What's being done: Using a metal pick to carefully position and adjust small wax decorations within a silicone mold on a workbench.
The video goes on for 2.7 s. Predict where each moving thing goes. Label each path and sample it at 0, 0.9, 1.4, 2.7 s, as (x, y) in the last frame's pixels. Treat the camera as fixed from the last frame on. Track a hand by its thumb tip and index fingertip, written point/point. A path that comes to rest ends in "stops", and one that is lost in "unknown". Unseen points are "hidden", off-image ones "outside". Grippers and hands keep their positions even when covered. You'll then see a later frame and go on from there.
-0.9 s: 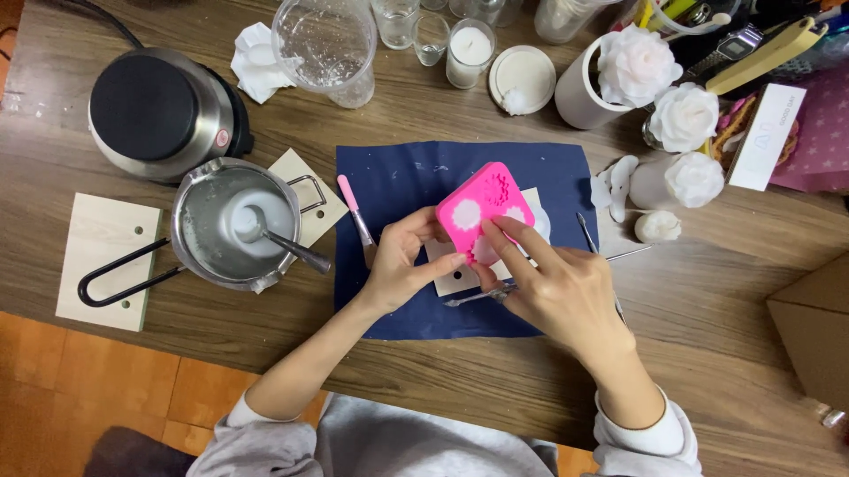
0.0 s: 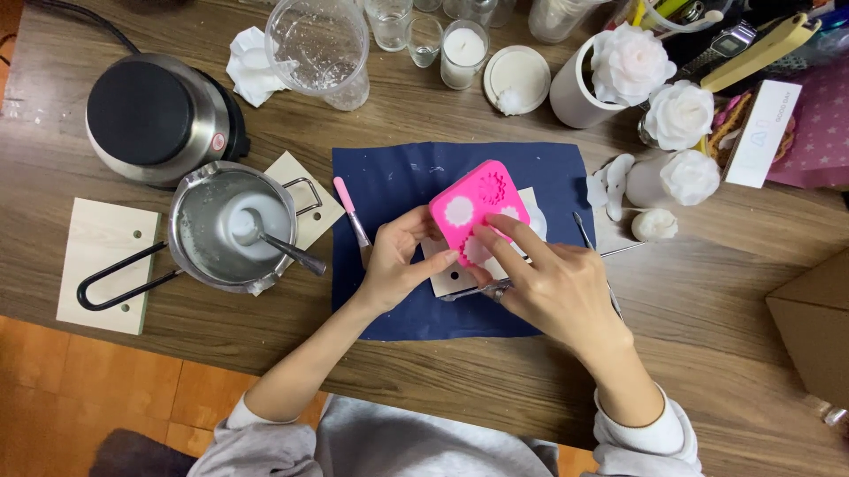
pink silicone mold: (479, 211) (457, 215) (431, 210) (426, 204)
small white wax flower: (478, 249) (481, 232) (475, 234) (461, 241)
thin metal pick: (488, 288) (527, 252) (522, 256) (498, 242)
left hand: (466, 257)/(460, 214) (436, 236)/(441, 207) (403, 224)/(405, 182) (462, 257)/(460, 233)
right hand: (485, 261)/(486, 237) (502, 220)/(470, 222) (499, 228)/(466, 220) (461, 265)/(454, 218)

